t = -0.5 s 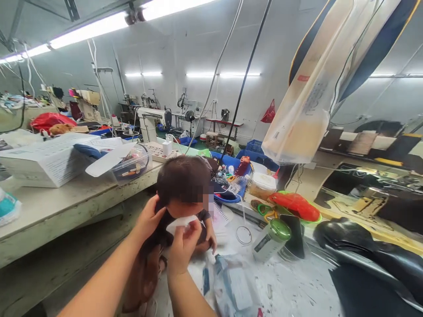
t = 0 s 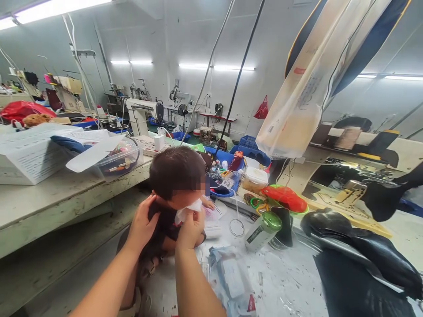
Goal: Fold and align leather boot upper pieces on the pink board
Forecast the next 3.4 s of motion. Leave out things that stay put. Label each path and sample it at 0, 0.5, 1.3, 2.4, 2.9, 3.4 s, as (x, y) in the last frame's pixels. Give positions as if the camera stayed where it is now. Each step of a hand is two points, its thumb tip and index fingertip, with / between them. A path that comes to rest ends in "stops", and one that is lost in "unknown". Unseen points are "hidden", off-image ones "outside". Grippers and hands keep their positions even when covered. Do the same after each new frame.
white wet wipe: (188, 210) (195, 197) outside (253, 266) (247, 268) (242, 270)
left hand: (157, 211)/(156, 196) (155, 211)/(153, 197) outside (235, 298)/(240, 286) unknown
right hand: (190, 208)/(187, 205) (196, 199)/(193, 204) outside/(253, 294) (259, 281)/(255, 277) unknown

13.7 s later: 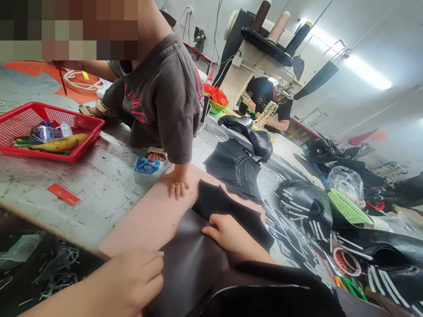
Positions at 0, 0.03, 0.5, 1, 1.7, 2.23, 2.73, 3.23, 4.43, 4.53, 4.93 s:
dark leather boot upper with brown underside: (198, 269) (199, 268) (214, 266) (227, 260) (255, 261) (247, 257) (226, 260) (226, 242) (218, 241) (219, 239) (221, 230)
left hand: (153, 293)/(159, 291) (158, 289)/(159, 291) (196, 252)/(201, 229) (204, 253)/(209, 230) outside/(305, 290) (257, 293)/(261, 292) outside (224, 287)/(220, 289) (218, 291)/(215, 287) (222, 300)/(228, 287) outside/(238, 299)
right hand: (204, 230)/(214, 234) (203, 230)/(213, 234) (207, 238)/(220, 237) (257, 263)/(260, 251) unknown

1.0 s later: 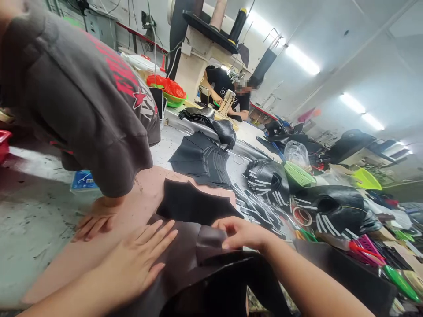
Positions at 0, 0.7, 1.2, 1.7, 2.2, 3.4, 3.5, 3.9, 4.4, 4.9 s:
dark leather boot upper with brown underside: (195, 260) (205, 258) (213, 251) (190, 262) (189, 243) (186, 244) (186, 241) (187, 231) (180, 229) (179, 235)
left hand: (171, 262)/(177, 234) (253, 296)/(256, 266) (207, 290)/(220, 283) outside (190, 290)/(188, 293) (189, 295)/(188, 290) (192, 303)/(201, 285) outside/(212, 292) (212, 274)/(228, 254) (205, 269)/(222, 250)

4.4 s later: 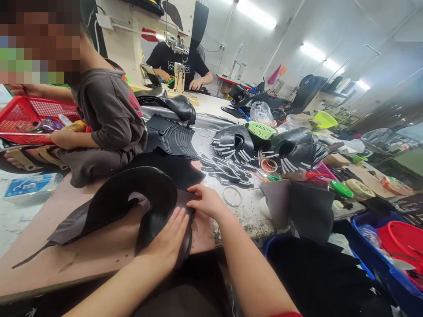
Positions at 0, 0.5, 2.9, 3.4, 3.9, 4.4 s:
dark leather boot upper with brown underside: (135, 210) (136, 214) (173, 269) (201, 302) (207, 303) outside
black scalloped leather panel: (173, 169) (173, 169) (213, 229) (266, 262) (271, 259) (263, 248)
left hand: (175, 236)/(190, 216) (172, 234)/(186, 215) (122, 272)/(153, 278) (174, 312)/(203, 312) (188, 293)/(215, 299) (216, 305)/(233, 315)
right hand: (189, 204)/(186, 191) (191, 200)/(188, 189) (226, 271)/(227, 263) (245, 268)/(245, 282) (250, 285)/(241, 292) (246, 256)/(240, 253)

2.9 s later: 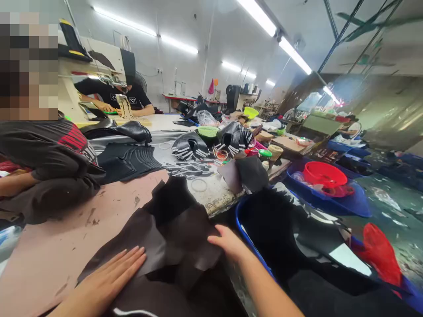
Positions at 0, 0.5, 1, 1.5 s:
dark leather boot upper with brown underside: (162, 255) (194, 272) (203, 276) (210, 280)
black scalloped leather panel: (171, 198) (209, 212) (223, 216) (213, 210)
left hand: (118, 278)/(145, 263) (171, 283)/(191, 267) (182, 272)/(202, 261) (204, 265)/(218, 265)
right hand: (205, 239)/(206, 235) (225, 238)/(228, 247) (235, 250)/(231, 260) (224, 229)/(221, 231)

